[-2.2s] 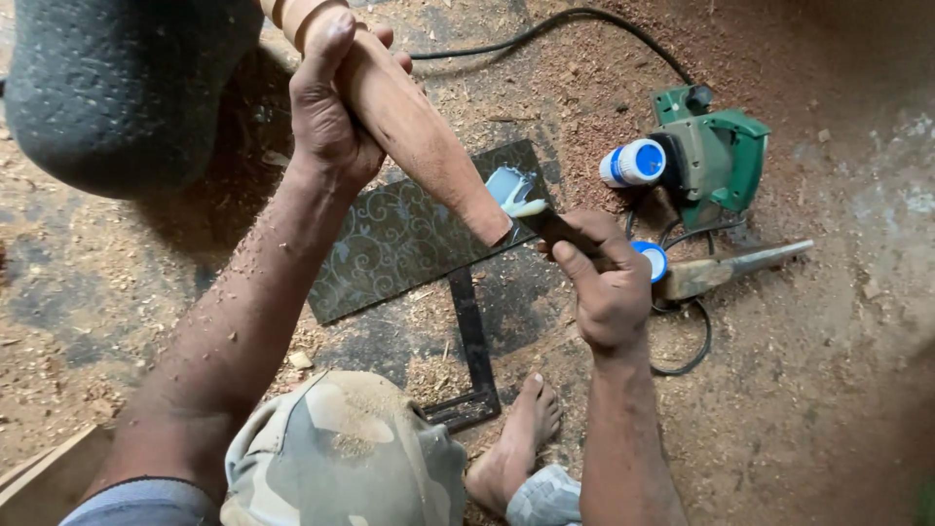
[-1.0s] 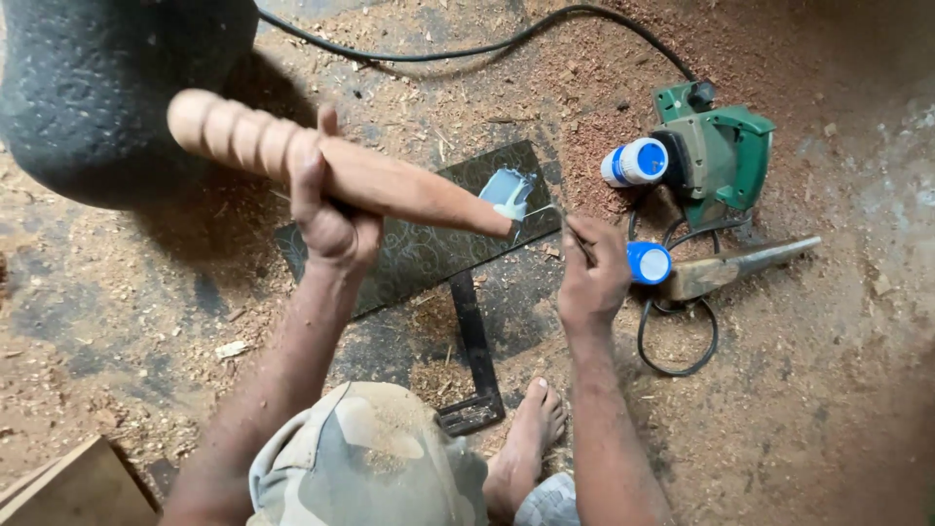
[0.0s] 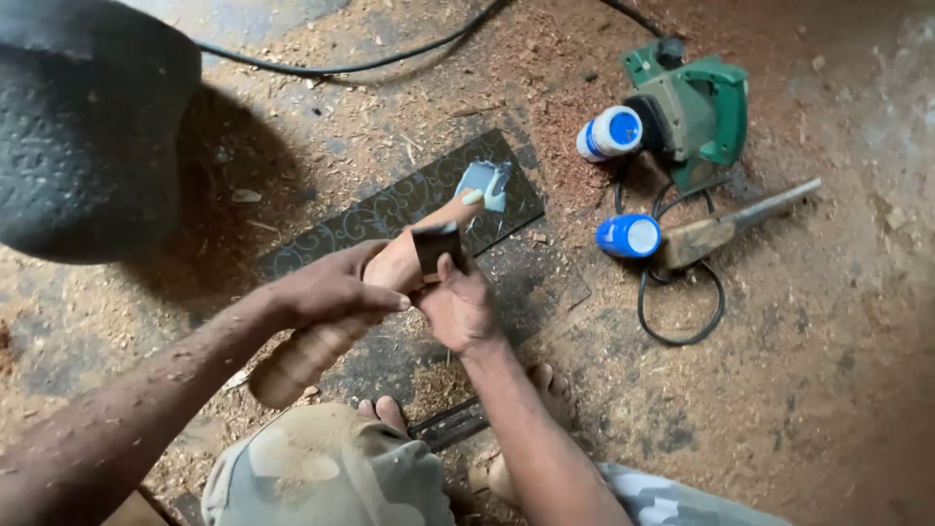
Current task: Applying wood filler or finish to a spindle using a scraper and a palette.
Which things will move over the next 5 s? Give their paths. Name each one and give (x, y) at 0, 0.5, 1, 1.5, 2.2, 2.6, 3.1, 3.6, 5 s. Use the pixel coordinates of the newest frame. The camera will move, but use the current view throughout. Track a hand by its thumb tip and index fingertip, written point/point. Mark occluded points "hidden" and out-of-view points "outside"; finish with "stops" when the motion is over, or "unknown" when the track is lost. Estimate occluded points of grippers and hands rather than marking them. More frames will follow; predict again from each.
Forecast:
turned wooden spindle: (377, 283) (360, 286) (359, 281) (365, 285) (371, 286) (371, 287) (372, 291) (371, 293) (330, 277)
flat metal scraper: (440, 250) (485, 197) (471, 197) (479, 194) (477, 189) (478, 185) (480, 192) (491, 195) (495, 232)
left hand: (402, 306)/(403, 256) (390, 302)/(374, 236) (392, 291)/(381, 245) (390, 297)/(387, 242) (394, 285)/(398, 254) (407, 280)/(399, 254) (391, 258)/(408, 245) (389, 255)/(412, 248) (391, 272)/(410, 217)
right hand: (457, 258)/(430, 225) (512, 208)/(483, 194) (501, 211)/(468, 195) (511, 210)/(479, 197) (507, 203)/(477, 189) (508, 204)/(478, 190) (505, 207)/(479, 194) (516, 210)/(484, 196) (520, 233)/(485, 217)

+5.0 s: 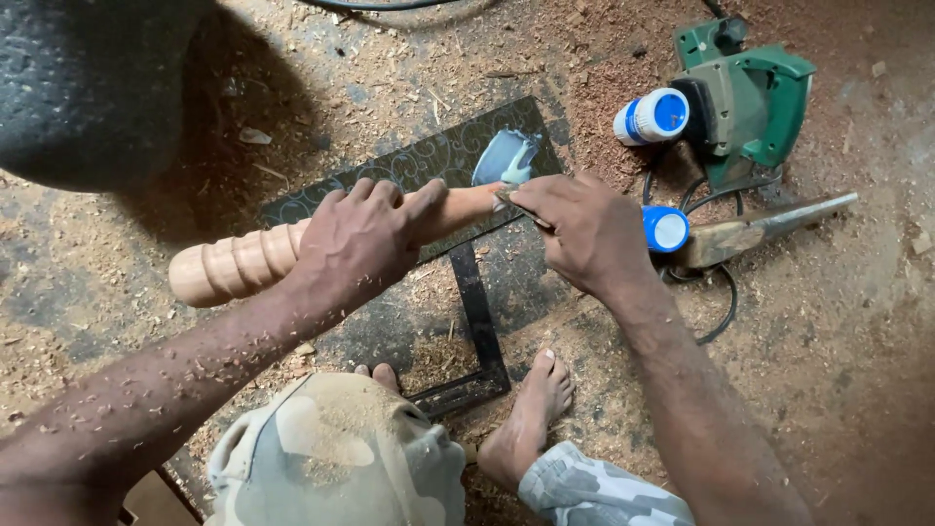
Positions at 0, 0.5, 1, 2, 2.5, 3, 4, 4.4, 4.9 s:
turned wooden spindle: (348, 237) (357, 228) (379, 240) (395, 261) (397, 259) (393, 263) (396, 262) (400, 265) (399, 270)
flat metal scraper: (529, 210) (527, 190) (541, 175) (552, 165) (576, 159) (562, 163) (555, 173) (555, 176) (551, 162)
left hand: (411, 238)/(438, 183) (426, 251)/(424, 164) (437, 237)/(439, 184) (429, 212)/(451, 229) (412, 194)/(457, 242) (456, 248)/(442, 198) (450, 215)/(466, 189) (443, 202)/(459, 223) (452, 210)/(481, 187)
right hand: (555, 215)/(520, 193) (551, 219)/(520, 190) (560, 215)/(532, 180) (578, 192)/(556, 174) (578, 183)/(566, 164) (590, 188)/(564, 166) (580, 203)/(548, 179) (579, 209)/(550, 187) (581, 201)/(554, 181)

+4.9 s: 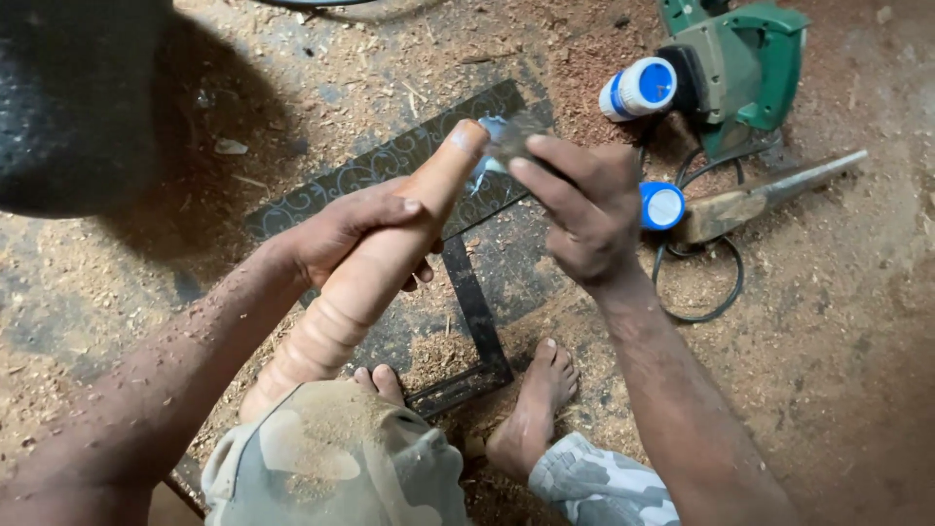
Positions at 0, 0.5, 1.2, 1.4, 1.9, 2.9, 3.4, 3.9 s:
turned wooden spindle: (374, 272) (377, 271) (374, 275) (368, 278) (373, 274) (371, 278) (357, 281) (356, 278)
flat metal scraper: (520, 149) (519, 167) (530, 162) (532, 169) (516, 173) (497, 172) (501, 161) (483, 157)
left hand: (420, 207)/(455, 180) (405, 192)/(452, 214) (400, 201)/(444, 228) (410, 207)/(439, 216) (430, 213)/(430, 187) (429, 219)/(426, 197) (395, 199)/(437, 216) (400, 190)/(439, 212)
right hand: (555, 186)/(524, 168) (544, 191)/(510, 173) (556, 169)/(531, 164) (554, 189)/(527, 181) (547, 198)/(508, 178) (538, 192)/(497, 179) (536, 195)/(503, 177) (522, 192)/(487, 173)

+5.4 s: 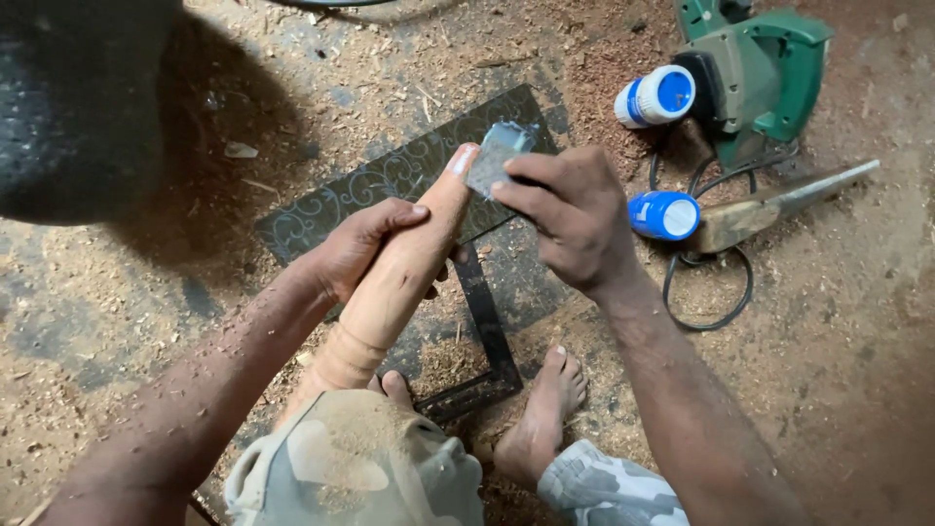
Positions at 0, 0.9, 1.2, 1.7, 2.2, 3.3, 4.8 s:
turned wooden spindle: (386, 292) (374, 295) (372, 296) (379, 297) (366, 298) (376, 289) (370, 254)
flat metal scraper: (501, 174) (527, 182) (526, 175) (522, 186) (502, 177) (499, 184) (561, 220)
left hand: (418, 209)/(455, 229) (416, 199)/(451, 214) (416, 203)/(451, 226) (423, 204)/(451, 228) (410, 191)/(449, 221) (393, 194)/(453, 225) (424, 287)/(411, 210)
right hand: (540, 202)/(509, 187) (548, 207)/(524, 200) (559, 182)/(535, 181) (549, 209)/(522, 199) (537, 214)/(513, 194) (528, 205)/(513, 203) (561, 243)/(553, 215)

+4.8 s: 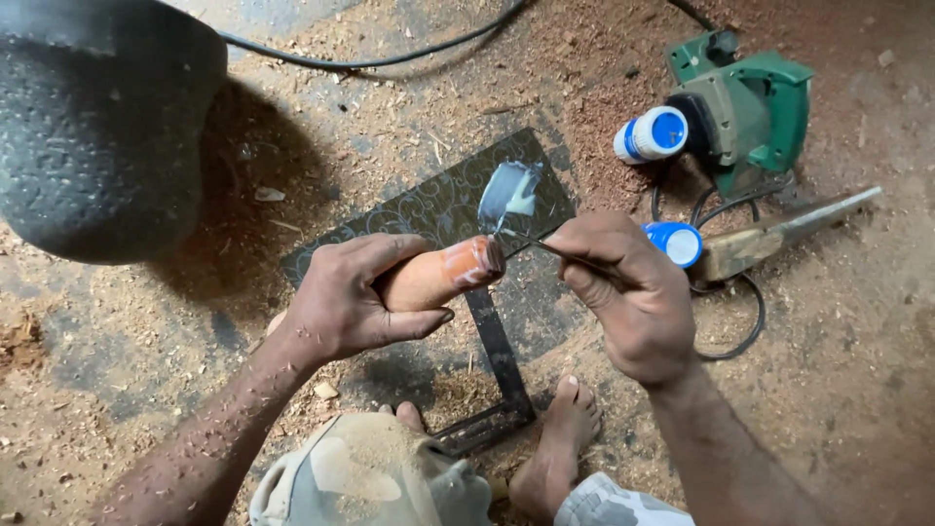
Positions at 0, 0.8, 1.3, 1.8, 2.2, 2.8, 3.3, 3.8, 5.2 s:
turned wooden spindle: (392, 289) (379, 279) (372, 288) (409, 277) (406, 274) (397, 272) (393, 271) (389, 309) (342, 303)
flat metal scraper: (567, 256) (542, 252) (523, 211) (580, 224) (560, 286) (543, 262) (566, 272) (557, 241) (575, 260)
left hand: (441, 319)/(429, 248) (434, 302)/(406, 229) (432, 303)/(399, 243) (461, 302)/(436, 237) (460, 300)/(430, 233) (453, 299)/(428, 228) (453, 295)/(423, 222) (434, 309)/(433, 253) (442, 319)/(430, 255)
right hand: (568, 276)/(559, 251) (572, 264)/(550, 254) (517, 223)/(518, 212) (600, 239)/(580, 218) (574, 289)/(553, 272) (561, 269)/(540, 249) (560, 289)/(546, 270) (566, 254)/(554, 239) (583, 265)/(564, 260)

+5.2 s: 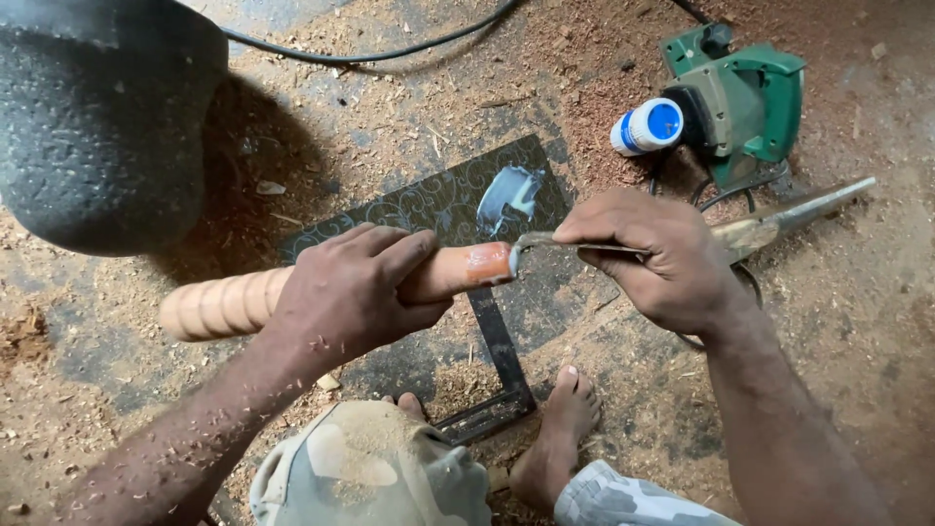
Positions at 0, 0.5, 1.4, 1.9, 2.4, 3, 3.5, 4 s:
turned wooden spindle: (345, 289) (357, 300) (376, 323) (381, 297) (338, 283) (331, 302) stops
flat metal scraper: (573, 244) (555, 257) (567, 225) (571, 223) (577, 209) (513, 212) hidden hidden
dark grey grinding stone: (105, 120) (105, 120) (105, 120) (105, 120) (105, 120) (105, 120) (105, 120) (146, 123)
left hand: (443, 305)/(431, 243) (446, 316)/(430, 243) (423, 298)/(442, 297) (451, 258)/(427, 236) (421, 266)/(392, 223) (411, 282)/(379, 244) (170, 72)/(84, 13) (211, 38)/(171, 7)
right hand: (581, 249)/(562, 244) (579, 270)/(558, 261) (566, 239)/(553, 223) (584, 241)/(575, 219) (589, 216)/(591, 195) (528, 216)/(517, 210) (550, 209)/(541, 197) (552, 263)/(530, 239)

